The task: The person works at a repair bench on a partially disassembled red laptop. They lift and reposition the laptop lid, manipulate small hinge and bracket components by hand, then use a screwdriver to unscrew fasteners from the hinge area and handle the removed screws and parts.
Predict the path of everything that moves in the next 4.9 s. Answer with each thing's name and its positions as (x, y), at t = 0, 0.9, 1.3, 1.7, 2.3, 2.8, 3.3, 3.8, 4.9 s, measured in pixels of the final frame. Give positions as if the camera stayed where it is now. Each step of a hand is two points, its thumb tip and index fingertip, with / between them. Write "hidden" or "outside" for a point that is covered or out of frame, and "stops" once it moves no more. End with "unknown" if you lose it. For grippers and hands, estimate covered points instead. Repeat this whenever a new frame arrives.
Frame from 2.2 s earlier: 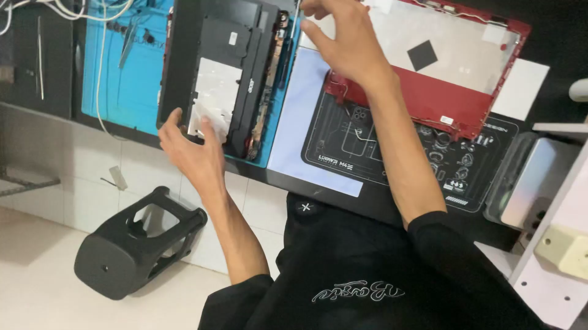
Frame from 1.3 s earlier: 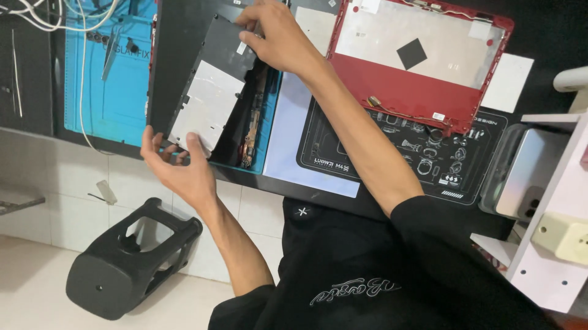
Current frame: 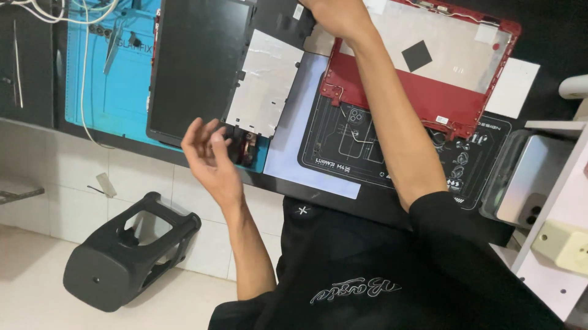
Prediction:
black access cover with silver foil: (273, 62) (268, 73) (194, 93) (158, 101) (158, 100) (125, 98) (152, 93) (182, 95) (239, 94)
black LCD screen panel: (198, 69) (190, 78) (159, 68) (181, 73) (210, 79) (215, 71) (299, 89) (381, 97) (423, 91)
black Acer screen bezel: (202, 78) (202, 78) (202, 78) (208, 84) (216, 92) (219, 83) (271, 83) (352, 86) (414, 97)
left hand: (218, 135)/(199, 120) (204, 127)/(141, 119) (166, 141)/(161, 138) (139, 151)/(139, 155) (151, 151)/(147, 155) (127, 161)/(126, 164) (143, 149)/(132, 149) (168, 141)/(161, 141) outside
right hand: outside/(306, 1) (290, 4)/(294, 1) (226, 24)/(224, 16) unknown

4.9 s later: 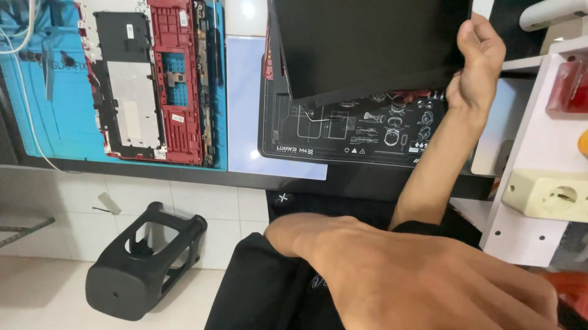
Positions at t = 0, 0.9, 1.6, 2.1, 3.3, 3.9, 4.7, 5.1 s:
black LCD screen panel: (372, 37) (369, 35) (214, 12) (73, 42) (340, 14) (343, 17) (348, 17) (357, 19)
black Acer screen bezel: (367, 46) (362, 53) (361, 32) (337, 62) (343, 160) (346, 162) (346, 160) (336, 136)
left hand: outside (288, 30)/(279, 19) (146, 64)/(163, 53) (84, 143)/(91, 121) outside outside outside (262, 3)/outside
right hand: (466, 20)/(461, 9) (467, 29)/(463, 15) (477, 33)/(462, 21) (456, 42)/(439, 38) (421, 107)/(402, 113) (418, 112)/(397, 117) (417, 110)/(397, 115) (430, 98)/(412, 97)

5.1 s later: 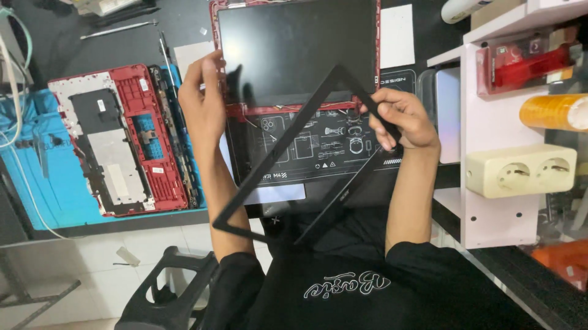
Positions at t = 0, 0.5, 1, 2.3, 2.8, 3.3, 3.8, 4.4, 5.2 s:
black Acer screen bezel: (308, 158) (284, 90) (144, 118) (107, 152) stops
left hand: (206, 63)/(216, 57) (201, 134)/(203, 124) (120, 188)/(120, 184) (245, 48)/(210, 27) (230, 38)/(211, 20) (253, 49)/(210, 22) (245, 55)/(221, 25) (247, 55)/(226, 22) outside
right hand: (382, 105)/(368, 107) (381, 68)/(368, 62) (381, 46)/(385, 16) (367, 40)/(380, 15) (370, 39)/(381, 8) (371, 28)/(382, 0) (335, 44)/(328, 16) (321, 51)/(316, 17) (321, 51)/(319, 18)

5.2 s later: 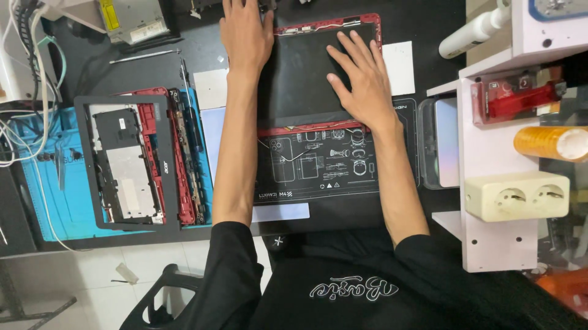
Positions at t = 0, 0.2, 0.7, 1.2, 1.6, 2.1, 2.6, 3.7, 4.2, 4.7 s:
small metal hinge bracket: hidden (267, 7) (276, 71) (299, 80) (300, 78) (299, 76) (297, 72) (297, 69) (296, 70) (297, 78)
left hand: (270, 13)/outside (271, 14)/outside (279, 52)/(273, 49) (292, 81)/(295, 75) (293, 75)/(296, 65) (295, 77)/(293, 68) (297, 75)/(292, 64) (295, 74)/(293, 59) (300, 77)/(290, 62) (304, 83)/(289, 72)
right hand: (330, 77)/(329, 49) (330, 77)/(330, 49) (330, 68)/(331, 41) (306, 78)/(304, 75) (306, 75)/(303, 73) (303, 72)/(302, 74) (305, 66)/(304, 69) (304, 63)/(304, 68) (305, 65)/(303, 65) (305, 68)/(305, 70)

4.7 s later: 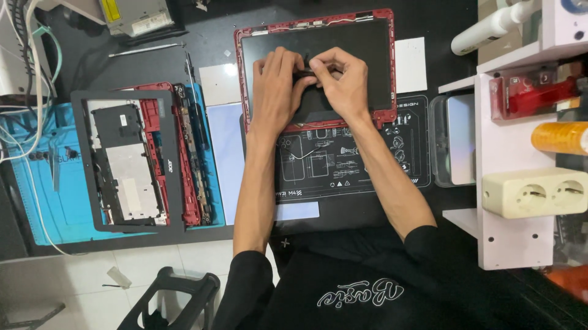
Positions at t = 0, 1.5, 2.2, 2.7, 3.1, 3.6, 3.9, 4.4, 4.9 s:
small metal hinge bracket: (306, 72) (309, 62) (310, 54) (311, 53) (304, 60) (293, 67) (333, 77) (392, 111) (393, 115)
left hand: (314, 77)/(299, 65) (307, 65)/(297, 62) (302, 65)/(297, 69) (305, 66)/(296, 81) (298, 68)/(290, 76) (288, 70)/(287, 64) (324, 75)/(323, 72) (385, 93)/(384, 89) (387, 99)/(385, 96)
right hand: (314, 61)/(313, 64) (318, 58)/(307, 42) (318, 60)/(319, 45) (315, 60)/(315, 47) (309, 65)/(309, 54) (302, 87)/(297, 71) (341, 96)/(341, 83) (397, 125)/(403, 111) (394, 126)/(400, 113)

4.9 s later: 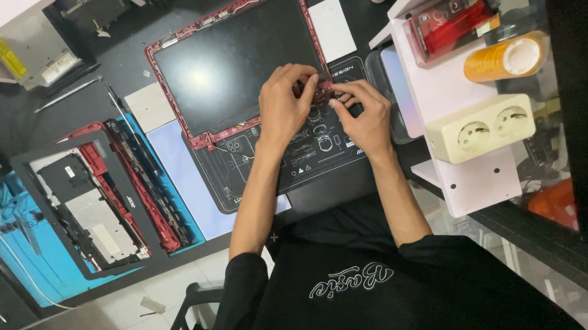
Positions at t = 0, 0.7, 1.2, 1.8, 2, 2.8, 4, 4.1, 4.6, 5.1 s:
small metal hinge bracket: (327, 90) (327, 89) (326, 94) (325, 95) (325, 98) (325, 98) (330, 96) (327, 93) (270, 118) (201, 148)
left hand: (314, 76)/(312, 73) (316, 79)/(313, 77) (317, 82)/(311, 83) (318, 85)/(311, 87) (317, 86)/(311, 87) (319, 87)/(311, 88) (319, 86)/(317, 85) (313, 84)/(313, 86) (253, 106)/(255, 106) (180, 139)/(181, 138)
right hand: (333, 101)/(333, 86) (336, 101)/(335, 88) (335, 106)/(335, 93) (339, 107)/(334, 97) (335, 112)/(332, 99) (330, 114)/(330, 98) (335, 119)/(325, 117) (336, 114)/(328, 111) (286, 129)/(283, 108) (216, 140)/(202, 123)

